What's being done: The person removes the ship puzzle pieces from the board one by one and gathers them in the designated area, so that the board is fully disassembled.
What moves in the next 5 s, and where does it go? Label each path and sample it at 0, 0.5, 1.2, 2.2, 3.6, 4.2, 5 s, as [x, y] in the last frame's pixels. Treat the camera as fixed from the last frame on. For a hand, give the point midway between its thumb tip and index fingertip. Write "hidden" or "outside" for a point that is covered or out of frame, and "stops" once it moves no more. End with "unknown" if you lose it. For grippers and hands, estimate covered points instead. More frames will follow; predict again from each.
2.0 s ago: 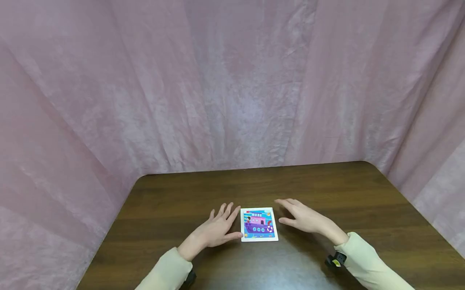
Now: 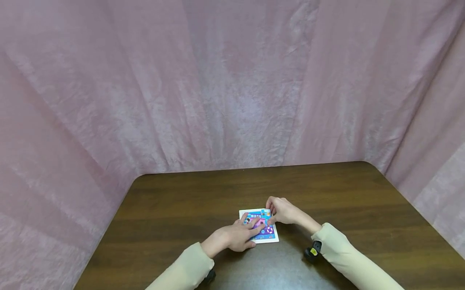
blue sky corner puzzle piece: [266, 213] [271, 211] [279, 207] [284, 208] hidden hidden hidden
right hand: [265, 215] [270, 208] [277, 203] [282, 206] [270, 210] [262, 215] [260, 214]

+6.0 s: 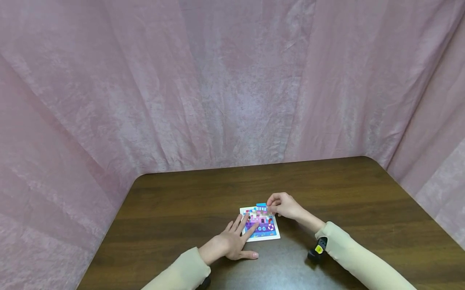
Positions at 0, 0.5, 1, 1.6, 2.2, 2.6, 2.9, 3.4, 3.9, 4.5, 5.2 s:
puzzle piece with ship windows: [262, 208] [270, 205] [279, 202] [290, 200] [299, 200] stops
right hand: [265, 207] [273, 204] [282, 200] [292, 197] [301, 198] [303, 199] [305, 199] [298, 199] [285, 200] [272, 206] [258, 210]

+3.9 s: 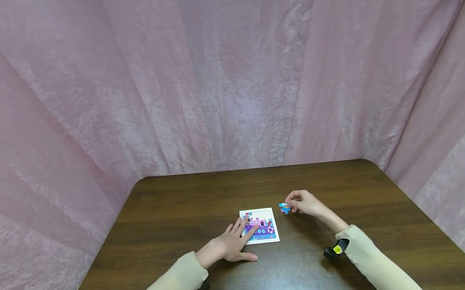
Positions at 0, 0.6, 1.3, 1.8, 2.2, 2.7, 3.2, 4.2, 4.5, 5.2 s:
red and blue striped corner puzzle piece: [247, 215] [247, 215] [247, 215] [247, 215] [247, 217] [247, 216] [249, 215] [268, 212] [273, 209] [284, 207]
right hand: [284, 203] [272, 209] [257, 212] [251, 213] [251, 214] [250, 212] [249, 211] [268, 207] [272, 205] [282, 204]

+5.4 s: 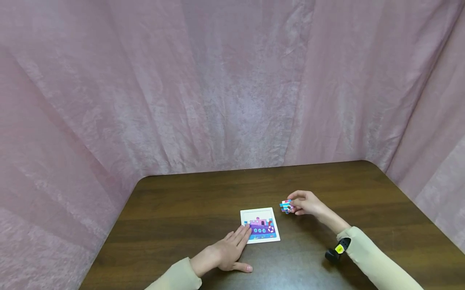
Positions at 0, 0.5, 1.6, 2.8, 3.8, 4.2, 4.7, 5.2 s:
red and blue striped corner puzzle piece: [287, 205] [298, 201] [311, 198] [316, 200] stops
right hand: [286, 201] [296, 196] [309, 195] [313, 198] [310, 193] [298, 193] [288, 201] [280, 209]

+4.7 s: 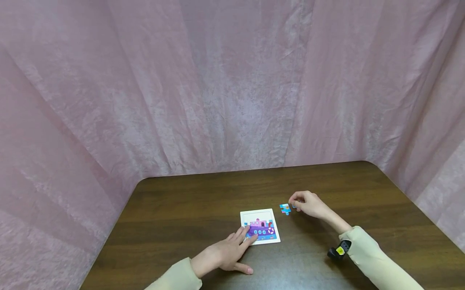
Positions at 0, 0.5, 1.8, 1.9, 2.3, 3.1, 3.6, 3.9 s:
right hand: [288, 203] [280, 211] [269, 224] stops

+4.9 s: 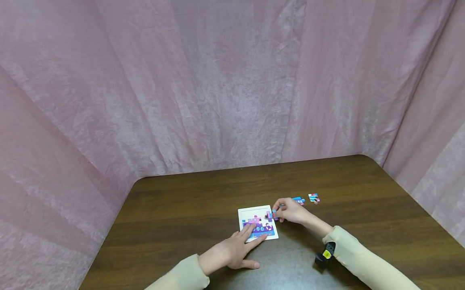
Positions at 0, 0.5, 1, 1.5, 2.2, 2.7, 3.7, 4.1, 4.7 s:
pink and purple puzzle piece with door: [271, 216] [280, 216] [285, 216] [287, 218] [289, 218] [289, 218] [288, 220] [288, 220] hidden
right hand: [270, 213] [279, 213] [286, 215] [288, 217] [289, 216] [288, 216] [284, 210] [275, 211] [263, 218]

